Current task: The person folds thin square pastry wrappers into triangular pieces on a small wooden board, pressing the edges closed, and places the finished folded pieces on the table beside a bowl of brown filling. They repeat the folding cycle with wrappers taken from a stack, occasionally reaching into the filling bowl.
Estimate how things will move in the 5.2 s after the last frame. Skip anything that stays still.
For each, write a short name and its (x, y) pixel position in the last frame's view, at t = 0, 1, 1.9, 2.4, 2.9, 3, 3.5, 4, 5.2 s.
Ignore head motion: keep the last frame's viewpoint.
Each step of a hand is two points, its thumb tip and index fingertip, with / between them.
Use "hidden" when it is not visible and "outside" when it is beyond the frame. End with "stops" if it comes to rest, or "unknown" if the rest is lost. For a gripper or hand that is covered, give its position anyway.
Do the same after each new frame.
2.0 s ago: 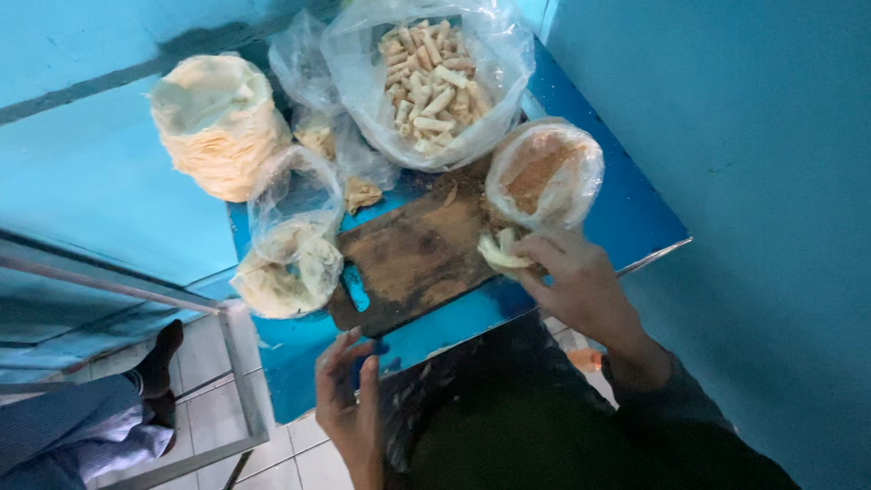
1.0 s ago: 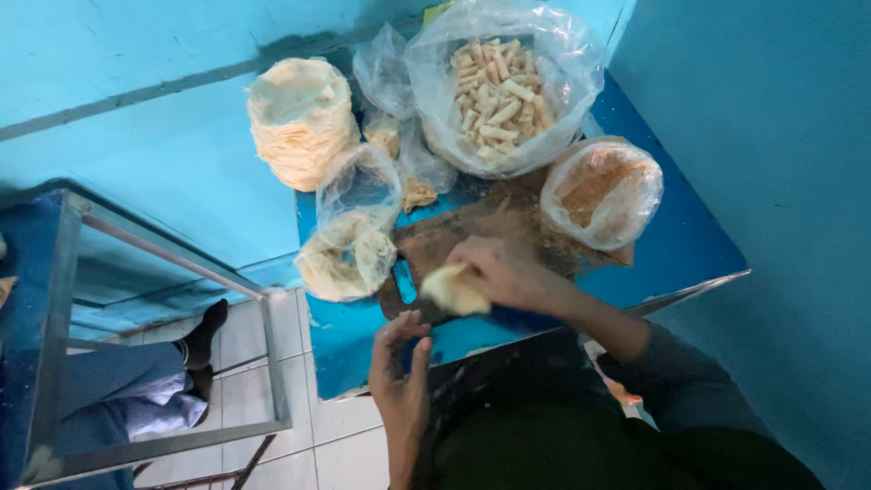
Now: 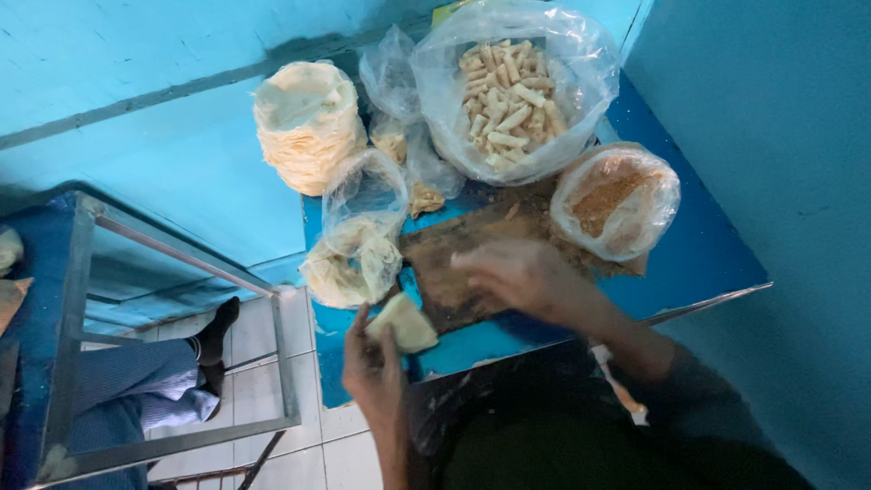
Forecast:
small stack of cut pastry wrappers: (403, 324) (398, 330) (450, 302) (473, 283) (469, 291) (469, 291) (465, 298) (388, 338) (448, 327)
thin pastry wrapper: hidden hidden hidden hidden hidden hidden hidden (529, 229) (464, 272)
left hand: (387, 327)/(365, 305) (382, 339)/(369, 315) (458, 326)/(437, 293) (473, 299)/(446, 274) (482, 313)/(459, 291) (478, 313)/(459, 292) (482, 321)/(455, 299) (382, 347)/(359, 333) (441, 336)/(421, 317)
right hand: (475, 288)/(461, 264) (370, 233)/(360, 224) (472, 326)/(467, 293) (503, 294)/(494, 276) (497, 313)/(491, 297) (496, 311)/(491, 299) (496, 314)/(489, 302) (532, 248)/(535, 235) (485, 316)/(477, 307)

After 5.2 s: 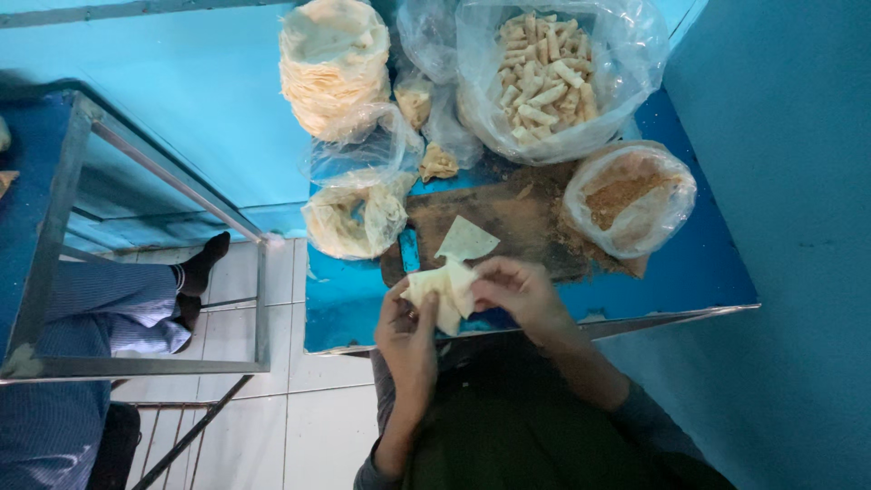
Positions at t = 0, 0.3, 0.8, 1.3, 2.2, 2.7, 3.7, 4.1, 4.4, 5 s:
small stack of cut pastry wrappers: (441, 291) (375, 298) stops
thin pastry wrapper: hidden (517, 218) (462, 258) (467, 257) (475, 256) stops
left hand: (432, 298)/(415, 277) (373, 299)/(337, 277) (431, 284)/(433, 257) (466, 287)/(467, 259) (465, 284)/(466, 253) (463, 287)/(465, 255) (458, 288)/(461, 262) (458, 285)/(456, 265) (452, 284)/(453, 265) (434, 298)/(444, 277)
right hand: (479, 287)/(472, 277) (523, 247)/(521, 233) (487, 287)/(470, 266) (407, 238)/(371, 227) (386, 216)/(372, 232) (511, 230)/(474, 223) (498, 221)/(466, 203) (492, 260)/(490, 253) (551, 227)/(544, 213) (621, 233)/(631, 213)

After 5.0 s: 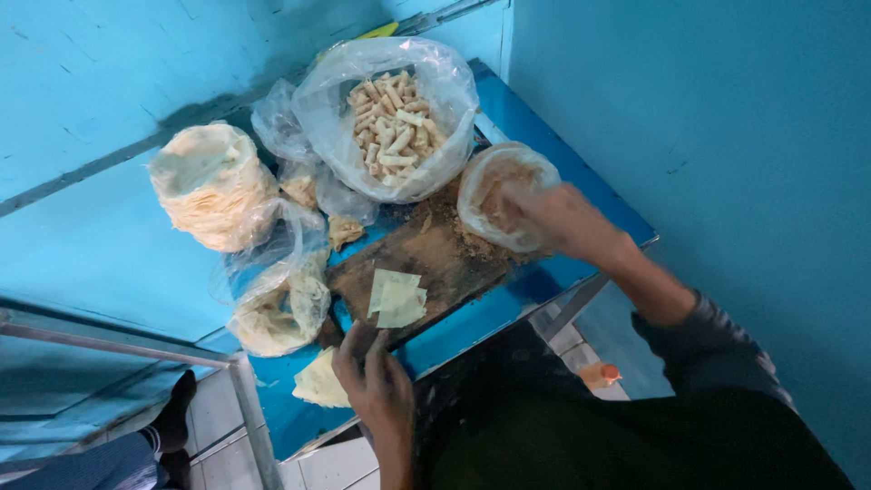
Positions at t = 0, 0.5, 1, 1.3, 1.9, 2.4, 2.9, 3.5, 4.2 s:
left hand: (382, 358)/(382, 334) (374, 345)/(364, 336) (373, 346)/(364, 337) (377, 335)/(365, 328) (382, 327)/(377, 327) (385, 330)/(379, 328) (386, 329)/(378, 326) (391, 340)/(380, 308) (397, 321)/(389, 315)
right hand: (517, 230)/(516, 210) (496, 220)/(481, 199) (500, 202)/(487, 183) (478, 212)/(489, 192) (415, 321)/(398, 306) (426, 303)/(419, 282) (422, 304)/(415, 277) (425, 302)/(424, 271) (417, 307)/(413, 282)

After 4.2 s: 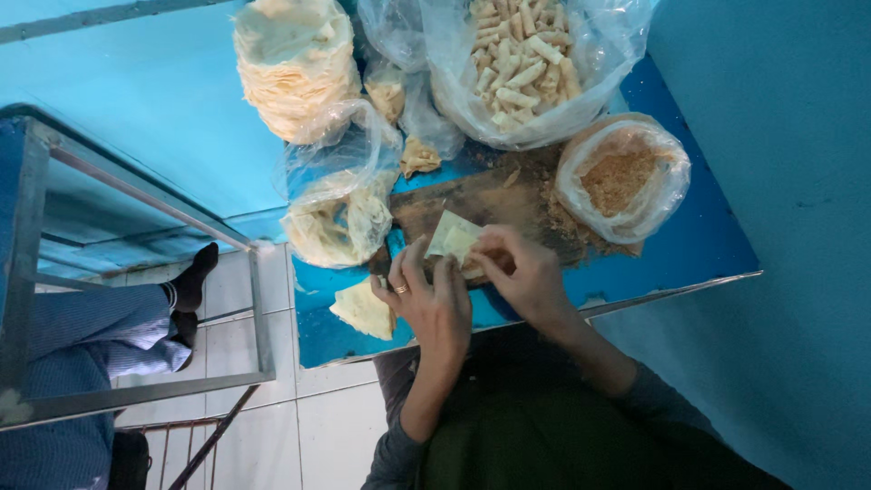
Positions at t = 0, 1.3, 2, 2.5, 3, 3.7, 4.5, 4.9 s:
thin pastry wrapper: (463, 250) (460, 251) (460, 254) (455, 240) (458, 240) (469, 229) (451, 219) (450, 219)
left hand: (453, 266)/(449, 258) (445, 274)/(447, 263) (449, 250)/(446, 246) (446, 248)/(444, 240) (444, 253)/(447, 242) (448, 239)/(447, 221) (427, 273)/(431, 250) (439, 276)/(438, 262)
right hand: (478, 259)/(483, 231) (475, 287)/(469, 254) (471, 268)/(470, 250) (466, 253)/(465, 242) (461, 241)/(469, 228) (462, 241)/(467, 227) (445, 208)/(472, 195) (452, 224)/(451, 210)

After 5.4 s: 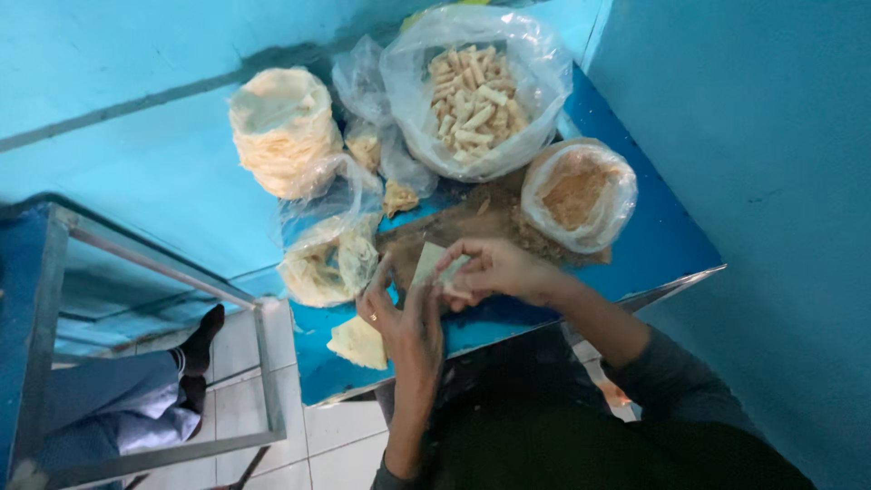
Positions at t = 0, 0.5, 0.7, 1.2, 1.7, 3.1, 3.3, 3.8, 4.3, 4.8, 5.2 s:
left hand: (432, 291)/(427, 269) (417, 282)/(396, 275) (421, 287)/(404, 271) (417, 285)/(405, 280) (420, 283)/(407, 281) (415, 282)/(408, 274) (422, 278)/(416, 274) (426, 269)/(421, 253) (426, 283)/(418, 264) (428, 265)/(420, 254) (425, 264)/(421, 255)
right hand: (460, 286)/(443, 270) (498, 138)/(507, 91) (562, 166)/(564, 152) (565, 214)/(541, 187) (448, 267)/(453, 257) (458, 266)/(455, 241) (459, 265)/(457, 241) (458, 261)/(454, 231) (446, 271)/(440, 260) (438, 258)/(441, 242) (447, 271)/(449, 262)

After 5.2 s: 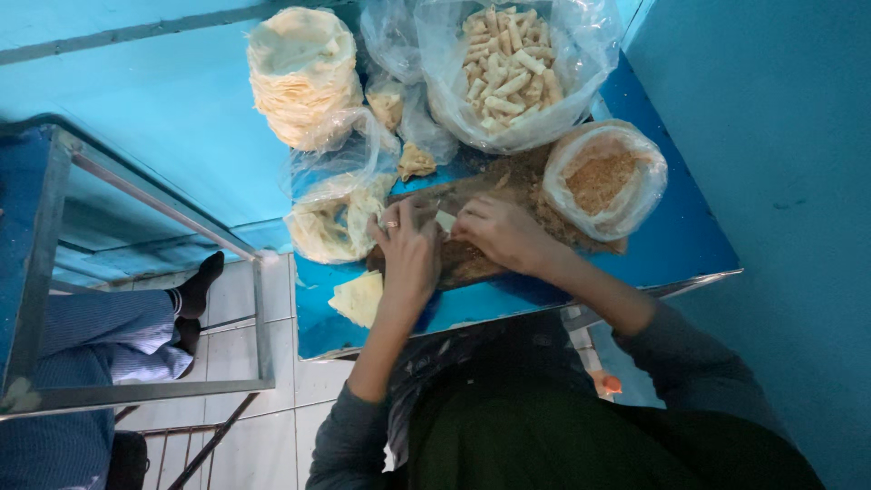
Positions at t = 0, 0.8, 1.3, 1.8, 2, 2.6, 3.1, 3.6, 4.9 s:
thin pastry wrapper: (445, 223) (444, 217) (441, 214) (437, 214) (436, 215) (435, 211) (451, 207) (444, 272) (444, 280)
left hand: (436, 232)/(433, 223) (436, 226)/(430, 217) (435, 225)/(434, 208) (430, 216)/(425, 209) (398, 227)/(393, 197) (319, 308)/(304, 294) (361, 303)/(339, 290) (419, 284)/(423, 252) (438, 284)/(424, 262)
right hand: (457, 242)/(461, 232) (455, 238)/(459, 224) (449, 225)/(451, 210) (448, 212)/(456, 202) (448, 205)/(456, 198) (443, 221)/(441, 208) (458, 210)/(454, 208) (452, 268)/(438, 271) (450, 293)/(428, 242)

